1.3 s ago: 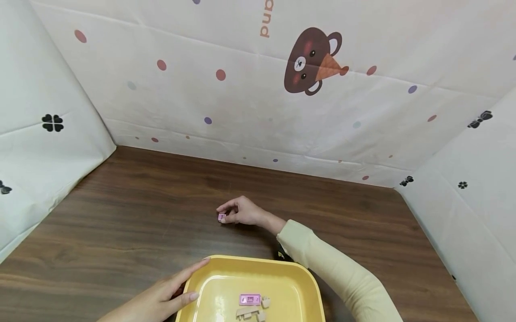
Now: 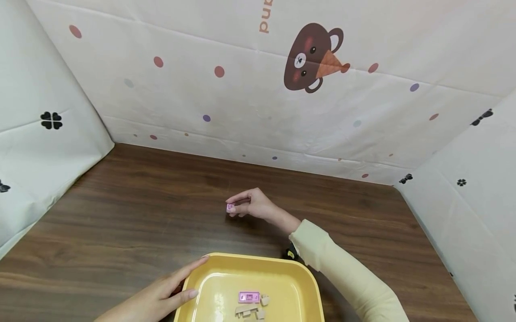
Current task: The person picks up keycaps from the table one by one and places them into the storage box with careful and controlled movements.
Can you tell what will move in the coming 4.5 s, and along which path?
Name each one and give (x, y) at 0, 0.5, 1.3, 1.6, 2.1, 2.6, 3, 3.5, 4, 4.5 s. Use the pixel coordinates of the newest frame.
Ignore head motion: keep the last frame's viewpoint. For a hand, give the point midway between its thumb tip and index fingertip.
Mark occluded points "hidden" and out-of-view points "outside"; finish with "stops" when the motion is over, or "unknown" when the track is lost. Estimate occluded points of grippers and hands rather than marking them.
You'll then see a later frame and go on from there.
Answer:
small pink keycap: (231, 208) (240, 211) (252, 211) (256, 214) (262, 222) (268, 228) (271, 235) (275, 251) (272, 278) (262, 316)
right hand: (228, 208) (239, 210) (251, 211) (255, 214) (263, 221) (268, 228) (272, 235) (275, 252) (273, 281) outside

